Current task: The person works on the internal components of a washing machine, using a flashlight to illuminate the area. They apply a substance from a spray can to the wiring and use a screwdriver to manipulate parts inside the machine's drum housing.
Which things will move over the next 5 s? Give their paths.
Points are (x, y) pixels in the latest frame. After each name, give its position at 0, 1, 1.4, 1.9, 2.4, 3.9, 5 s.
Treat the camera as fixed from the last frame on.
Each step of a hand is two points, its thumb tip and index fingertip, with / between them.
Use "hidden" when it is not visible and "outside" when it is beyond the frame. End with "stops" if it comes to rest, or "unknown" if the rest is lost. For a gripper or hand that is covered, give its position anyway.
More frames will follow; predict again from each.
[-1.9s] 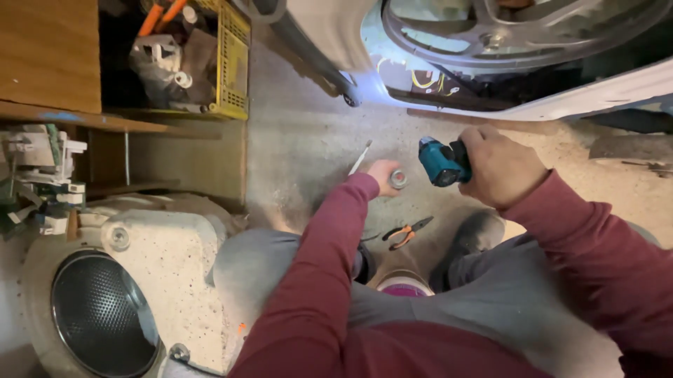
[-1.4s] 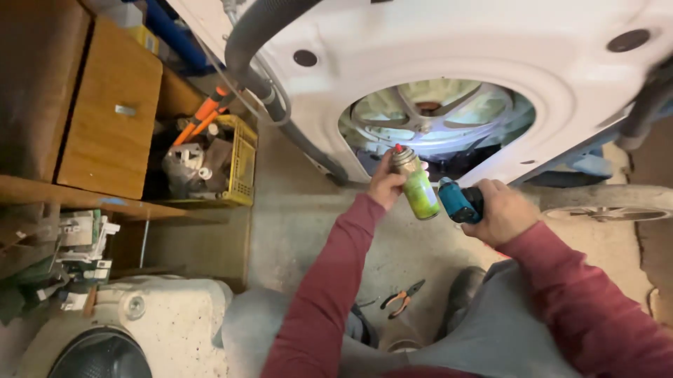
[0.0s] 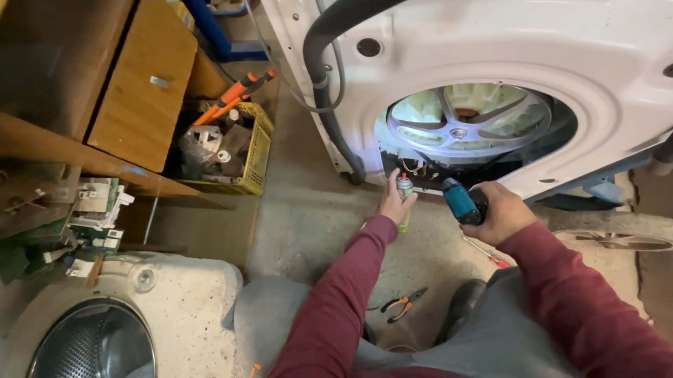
teal flashlight: (463, 203) (440, 230) (440, 231) (442, 230) (443, 230) (440, 232) (448, 228)
green spray can with red nozzle: (404, 197) (410, 176) (410, 176) (411, 175) (411, 176) (432, 177) (439, 176)
left hand: (416, 194)/(396, 168) (419, 187)/(403, 162) (418, 189)/(406, 162) (420, 187)/(409, 161) (421, 188)/(409, 161) (441, 190)/(425, 165) (441, 187)/(424, 165)
right hand: (463, 226)/(473, 192) (450, 251)/(455, 219) (451, 252)/(458, 220) (452, 253)/(459, 219) (453, 253)/(460, 220) (453, 255)/(454, 220) (461, 251)/(462, 216)

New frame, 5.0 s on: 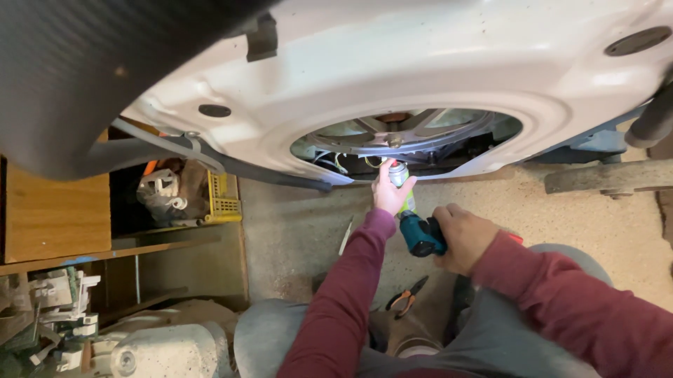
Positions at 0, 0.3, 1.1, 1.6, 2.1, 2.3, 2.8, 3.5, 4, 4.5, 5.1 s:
teal flashlight: (422, 234) (423, 232) (432, 225) (431, 227) (431, 227) (431, 233) (425, 228) (423, 222) (430, 221) stops
green spray can with red nozzle: (401, 184) (395, 190) (379, 185) (372, 189) (399, 233) (402, 247) (395, 242) stops
white toothbrush: (346, 237) (346, 237) (346, 237) (346, 237) (346, 237) (346, 237) (349, 218) (359, 206) (372, 180) (378, 167) (379, 169)
left hand: (415, 178)/(393, 158) (414, 179)/(394, 158) (410, 172)/(385, 152) (403, 173)/(378, 153) (415, 236)/(404, 207) (419, 255)/(413, 229) (363, 222)/(366, 218) (363, 220)/(358, 215) (381, 193)/(376, 187) (375, 178)/(376, 172) (382, 175)/(381, 171)
right hand: (437, 257)/(434, 218) (437, 255)/(438, 220) (439, 250)/(443, 212) (439, 252)/(442, 213) (442, 255)/(442, 214) (443, 260)/(441, 221) (438, 252)/(432, 215) (431, 247)/(431, 207) (440, 248)/(441, 207) stops

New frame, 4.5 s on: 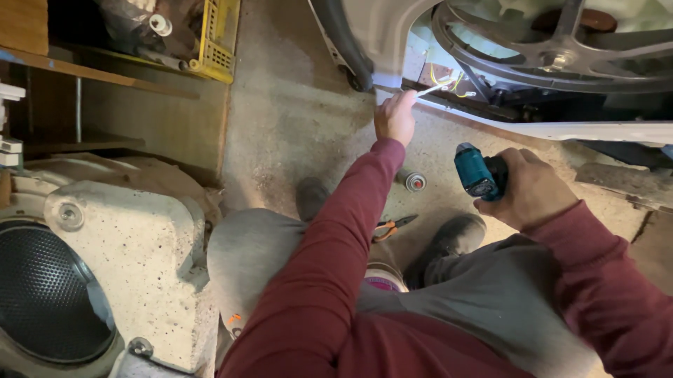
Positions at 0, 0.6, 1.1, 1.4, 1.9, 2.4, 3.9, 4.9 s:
teal flashlight: (480, 173) (479, 174) (479, 173) (478, 174) (477, 174) (476, 173) (464, 167) (466, 170)
white toothbrush: (431, 89) (427, 91) (428, 95) (437, 89) (435, 95) (431, 79) (419, 84) (425, 89)
left hand: (410, 101)/(414, 93) (416, 99)/(416, 94) (424, 102)/(423, 100) (429, 100)/(431, 96) (422, 103)/(426, 100) (417, 97)/(420, 89) (405, 88)/(404, 87) (414, 107)/(416, 104)

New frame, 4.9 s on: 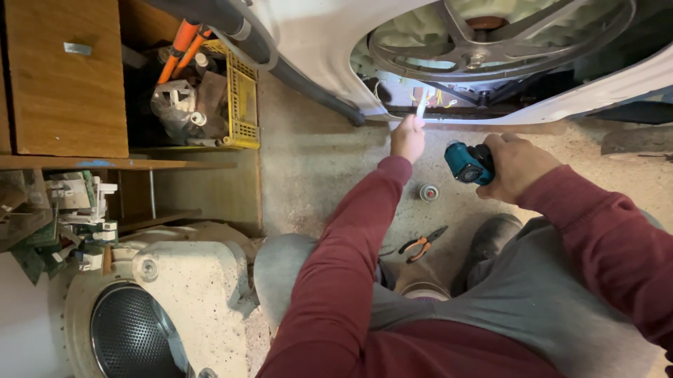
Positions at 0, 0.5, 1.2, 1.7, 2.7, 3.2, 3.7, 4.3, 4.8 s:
left hand: (418, 123)/(420, 120) (424, 122)/(425, 124) (434, 117)/(430, 125) (411, 117)/(410, 121) (405, 117)/(406, 116) (408, 115)/(409, 118) (413, 115)/(412, 120) (415, 122)/(418, 120) (412, 123)/(412, 123)

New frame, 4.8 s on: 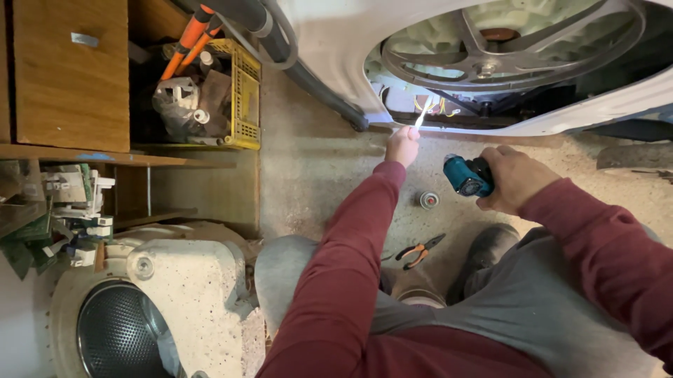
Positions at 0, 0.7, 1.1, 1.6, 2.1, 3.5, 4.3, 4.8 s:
left hand: (414, 132)/(414, 132) (412, 134)/(413, 136) (418, 144)/(418, 139) (414, 128)/(415, 129) (390, 134)/(392, 124) (413, 115)/(418, 109) (414, 109)/(422, 101) (407, 112)/(414, 102)

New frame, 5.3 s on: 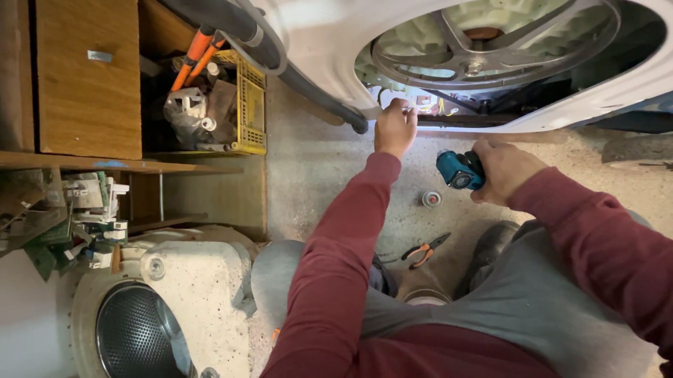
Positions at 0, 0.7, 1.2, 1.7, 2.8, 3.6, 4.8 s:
teal flashlight: (460, 170) (462, 172) (463, 172) (463, 173) (465, 175) (476, 167) (490, 172)
white toothbrush: (416, 108) (416, 97) (413, 97) (412, 97) (418, 103) (435, 115) (456, 104)
left hand: (413, 108)/(407, 104) (401, 107)/(407, 92) (402, 99)/(404, 87) (398, 102)/(397, 92) (408, 102)/(408, 96) (435, 118)/(433, 112) (443, 108)/(446, 101)
right hand: (473, 196)/(476, 157) (478, 198)/(478, 159) (479, 200)/(480, 159) (478, 199)/(478, 159) (481, 201)/(480, 160) (483, 195)/(495, 158) (492, 199)/(500, 158)

